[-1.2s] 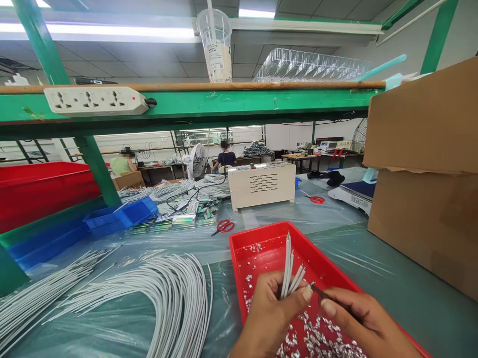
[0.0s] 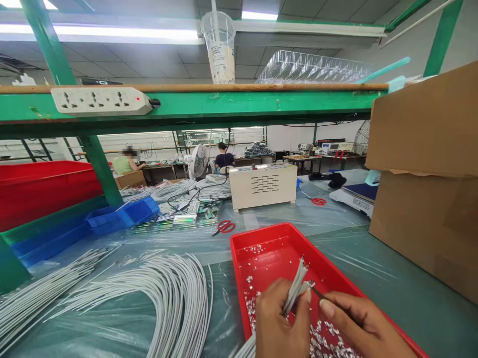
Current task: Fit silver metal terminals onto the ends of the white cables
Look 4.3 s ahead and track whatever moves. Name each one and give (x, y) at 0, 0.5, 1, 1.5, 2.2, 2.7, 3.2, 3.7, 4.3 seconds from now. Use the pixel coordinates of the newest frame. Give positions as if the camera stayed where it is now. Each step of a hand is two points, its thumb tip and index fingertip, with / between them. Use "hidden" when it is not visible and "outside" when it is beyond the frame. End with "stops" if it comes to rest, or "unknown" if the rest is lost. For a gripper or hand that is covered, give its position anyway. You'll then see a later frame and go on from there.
small bunch of white cables: (294, 293) (318, 315) (311, 307) (306, 295) (305, 291) (304, 287) (301, 285) (307, 290) (306, 292)
black thread snips: (339, 300) (344, 294) (352, 296) stops
left hand: (305, 291)/(311, 300) (309, 308)/(322, 313) (311, 304)/(317, 322) (316, 297)/(314, 313) (321, 290)/(319, 308) (319, 288)/(317, 302) (318, 285)/(316, 297) (323, 298)/(322, 307) (327, 298)/(324, 307)

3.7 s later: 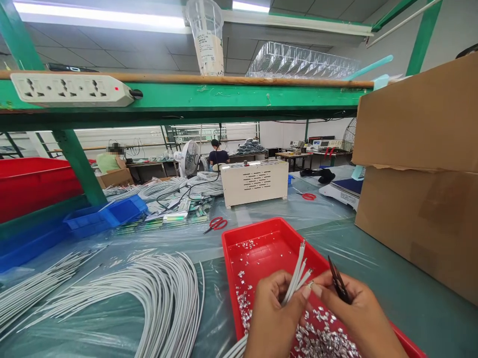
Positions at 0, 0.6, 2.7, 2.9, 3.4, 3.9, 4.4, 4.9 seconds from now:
small bunch of white cables: (295, 281) (294, 283) (275, 264) (270, 265) (267, 266) (271, 271) (275, 274) (274, 276)
black thread snips: (339, 283) (337, 282) hidden (355, 294) (316, 281) (318, 283) (318, 287) (317, 288)
left hand: (309, 288)/(309, 297) (313, 288)/(311, 296) (293, 268)/(290, 270) (294, 266)/(290, 269) (291, 266)/(291, 267) (298, 271)/(299, 271) (300, 276)/(294, 277) (297, 275)/(296, 280)

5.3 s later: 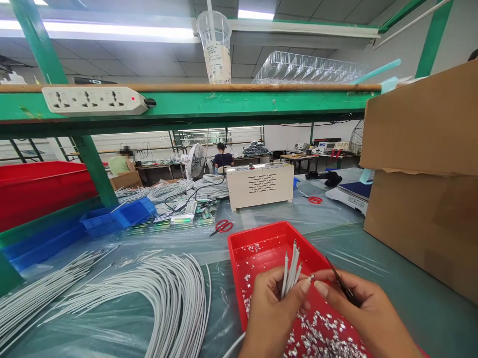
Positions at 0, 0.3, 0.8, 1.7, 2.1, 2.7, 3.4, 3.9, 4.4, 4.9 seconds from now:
small bunch of white cables: (291, 278) (293, 282) (299, 283) (304, 289) (299, 286) (296, 284) (299, 287) (281, 281) (286, 283) (294, 289)
black thread snips: (344, 285) (347, 287) (347, 281) (345, 278) (354, 273) (352, 296) (365, 298) (360, 287) (361, 297) (361, 306)
left hand: (311, 279)/(309, 283) (313, 285)/(309, 285) (319, 286)/(313, 286) (326, 296)/(322, 323) (324, 295)/(314, 294) (314, 285)/(310, 291) (310, 286)/(312, 295) (299, 271)/(301, 280) (315, 288)/(310, 289) (316, 294)/(311, 291)
right hand: (313, 293)/(313, 280) (313, 289)/(311, 284) (315, 289)/(319, 286) (315, 283)/(320, 287) (332, 273)/(333, 278) (320, 291)/(317, 290) (330, 292)/(331, 299) (331, 278)/(334, 294) (328, 291)/(322, 288) (330, 299)/(328, 307)

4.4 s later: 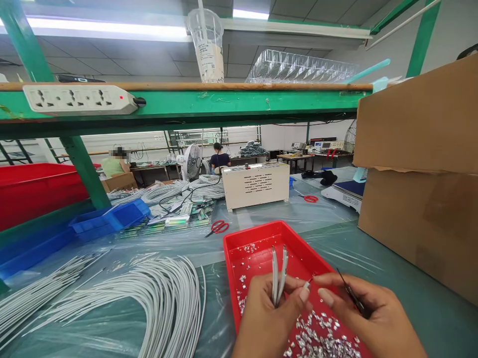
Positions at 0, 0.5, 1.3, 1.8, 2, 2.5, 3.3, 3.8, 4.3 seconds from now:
small bunch of white cables: (279, 283) (287, 289) (301, 311) (289, 290) (291, 293) (294, 297) (294, 298) (301, 307) (295, 294)
left hand: (308, 288)/(303, 288) (309, 294)/(304, 290) (309, 298)/(319, 313) (304, 287)/(307, 294) (308, 290)/(309, 297) (308, 294)/(310, 303) (304, 291)/(308, 302) (300, 297)/(309, 313) (306, 291)/(308, 304)
right hand: (320, 291)/(315, 287) (322, 298)/(321, 306) (325, 302)/(330, 314) (320, 295)/(323, 300) (316, 296)/(320, 303) (317, 296)/(321, 306) (312, 293)/(311, 296) (318, 298)/(321, 308) (322, 294)/(326, 306)

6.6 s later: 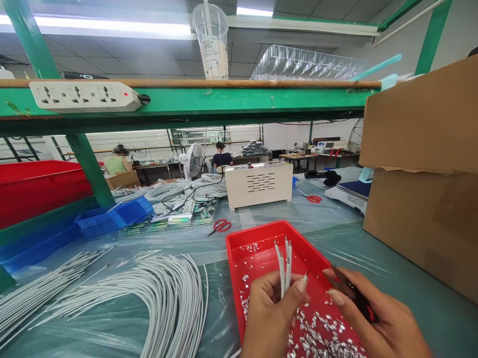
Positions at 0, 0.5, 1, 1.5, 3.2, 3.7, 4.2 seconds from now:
small bunch of white cables: (286, 276) (284, 276) (287, 278) (287, 279) (287, 279) (289, 281) (302, 295)
black thread snips: (351, 292) (333, 297) (334, 298) (335, 299) (335, 299) (344, 294) (356, 287)
left hand: (306, 277)/(304, 281) (306, 276)/(304, 281) (310, 279)/(308, 282) (311, 280)/(309, 284) (309, 280)/(306, 284) (311, 283)/(307, 287) (332, 303)/(324, 306)
right hand: (332, 297)/(326, 276) (327, 303)/(320, 286) (327, 303)/(321, 288) (330, 302)/(323, 291) (331, 305)/(325, 291) unknown

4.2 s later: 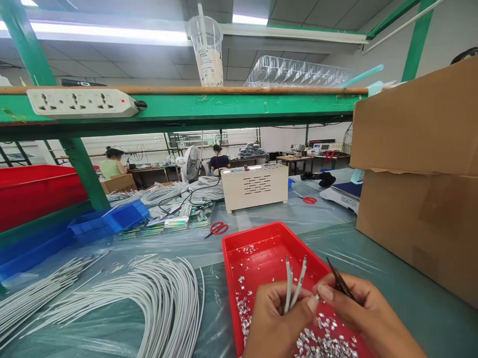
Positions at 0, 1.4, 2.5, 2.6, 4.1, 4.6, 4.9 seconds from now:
small bunch of white cables: (293, 292) (296, 290) (296, 294) (296, 294) (286, 277) (285, 261) (290, 262)
black thread snips: (341, 282) (335, 279) (346, 298) (346, 299) (442, 343) (340, 273) (340, 276)
left hand: (320, 298)/(313, 303) (319, 295)/(318, 302) (315, 300)/(307, 298) (314, 300)/(308, 297) (303, 278)/(301, 277) (301, 258)/(306, 256) (306, 259)/(313, 266)
right hand: (315, 287)/(321, 304) (317, 282)/(322, 300) (321, 299)/(323, 306) (322, 301)/(324, 308) (362, 317)/(357, 317) (325, 268)/(314, 255) (324, 276)/(310, 264)

